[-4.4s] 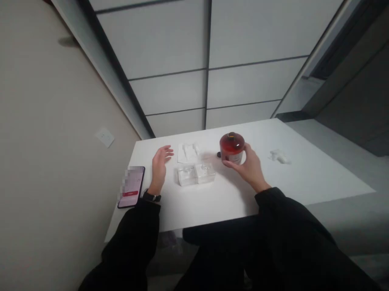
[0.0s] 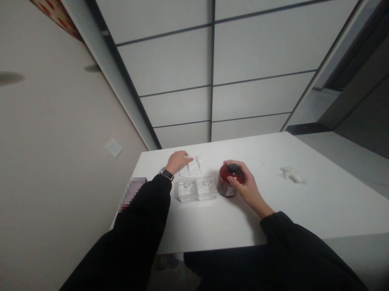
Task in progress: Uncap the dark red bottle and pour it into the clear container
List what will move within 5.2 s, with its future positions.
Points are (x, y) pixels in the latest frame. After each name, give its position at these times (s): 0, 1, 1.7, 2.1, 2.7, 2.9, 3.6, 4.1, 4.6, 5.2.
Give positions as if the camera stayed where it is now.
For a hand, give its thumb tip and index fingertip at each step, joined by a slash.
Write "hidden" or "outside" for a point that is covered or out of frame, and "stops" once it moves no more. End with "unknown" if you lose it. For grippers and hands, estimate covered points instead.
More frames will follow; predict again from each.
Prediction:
white pump top with tube: (187, 162) (183, 176) (186, 181) (187, 183) (187, 182) (187, 182) (183, 186) (189, 181) (186, 182) (185, 183)
left hand: (192, 157)/(188, 156) (186, 179)/(182, 172) (190, 183)/(186, 179) (193, 192)/(190, 180) (194, 194)/(193, 179) (194, 194)/(194, 181) (195, 194)/(194, 183) (193, 189)/(186, 180) (191, 188)/(188, 182) (191, 189)/(188, 182)

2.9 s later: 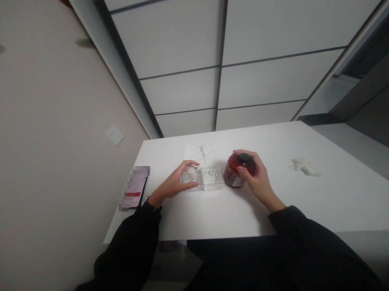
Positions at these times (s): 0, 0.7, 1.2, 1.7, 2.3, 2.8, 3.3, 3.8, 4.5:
dark red bottle: (239, 171) (238, 171) (238, 171) (238, 170) (237, 172) (237, 172) (237, 172) (241, 170) (251, 166)
left hand: (199, 184)/(199, 171) (200, 184)/(198, 173) (198, 179)/(190, 169) (195, 178)/(192, 172) (196, 179)/(192, 172) (196, 178)/(192, 172) (196, 178)/(194, 168) (174, 155)/(183, 151) (210, 144)/(206, 141)
right hand: (236, 166)/(237, 154) (236, 167)/(237, 155) (235, 166)/(237, 155) (235, 166)/(237, 154) (234, 168)/(234, 156) (234, 168)/(234, 156) (234, 169)/(234, 156) (236, 165)/(237, 154) (246, 161)/(247, 150)

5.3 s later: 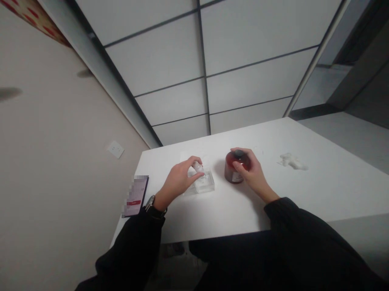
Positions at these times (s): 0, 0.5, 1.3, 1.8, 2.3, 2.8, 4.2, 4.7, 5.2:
dark red bottle: (236, 167) (229, 170) (226, 171) stops
white pump top with tube: (198, 168) (203, 173) (202, 175) (201, 174) (201, 176) (198, 175) (203, 173) stops
left hand: (203, 174)/(201, 167) (209, 181)/(203, 169) (205, 178)/(209, 166) (206, 180)/(205, 158) (206, 181)/(203, 154) (200, 177)/(202, 153) (203, 177)/(204, 156) (206, 177)/(205, 159) (206, 182)/(204, 159)
right hand: (232, 162)/(233, 152) (227, 166)/(228, 157) (224, 168)/(225, 158) (221, 172)/(221, 162) (221, 173)/(223, 163) (221, 173)/(222, 163) (219, 171)/(220, 159) stops

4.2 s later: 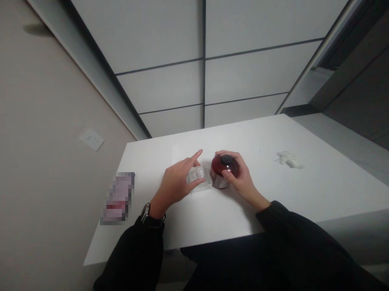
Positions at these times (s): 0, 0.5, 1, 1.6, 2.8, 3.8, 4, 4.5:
white pump top with tube: hidden hidden hidden (177, 178) (176, 178) (168, 146) (174, 149) (184, 151)
left hand: (200, 176)/(202, 152) (202, 175)/(202, 155) (203, 182)/(202, 155) (187, 191)/(184, 175) (182, 184)/(180, 164) (171, 147)/(165, 140) (180, 148)/(176, 144) (198, 182)/(197, 164)

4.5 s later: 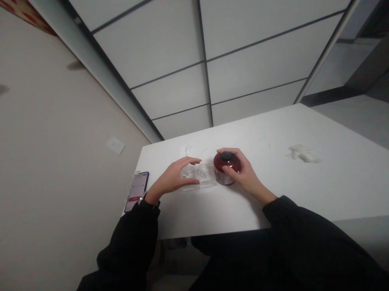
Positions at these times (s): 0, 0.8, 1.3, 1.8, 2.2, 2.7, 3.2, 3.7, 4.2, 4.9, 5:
white pump top with tube: (204, 169) (202, 169) (202, 170) (202, 170) (203, 170) (200, 169) (196, 162) (195, 159) (194, 156) (196, 149) (197, 148)
left hand: (200, 178)/(201, 162) (205, 184)/(197, 172) (206, 185)/(200, 168) (205, 186)/(194, 151) (204, 184)/(192, 150) (206, 173)/(209, 163) (200, 165)/(201, 154) (200, 164)/(200, 151) (198, 160)/(197, 147) (199, 146)/(198, 142) (199, 147)/(199, 144)

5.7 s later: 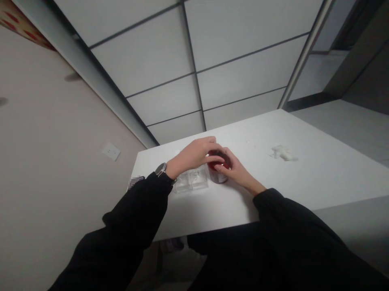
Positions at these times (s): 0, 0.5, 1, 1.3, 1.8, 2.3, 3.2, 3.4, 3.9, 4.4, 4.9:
dark red bottle: (219, 167) (219, 169) (226, 163) (228, 162) (227, 177) (208, 201) (203, 198) stops
clear square bottle: (181, 184) (181, 184) (181, 184) (181, 184) (181, 184) (179, 183) (166, 199) (167, 197) stops
left hand: (223, 159)/(225, 157) (219, 161)/(220, 156) (215, 152)/(217, 149) (216, 156)/(216, 158) (185, 165)/(185, 151) (184, 191)/(178, 173) (175, 212)/(168, 179) (176, 210)/(171, 179) (178, 206)/(179, 174) (179, 206)/(182, 176) (178, 206)/(182, 177)
right hand: (212, 165)/(213, 155) (211, 168)/(212, 158) (220, 164)/(220, 152) (222, 162)/(222, 149) (222, 182)/(219, 165) (208, 222)/(199, 191) (202, 221)/(194, 184) stops

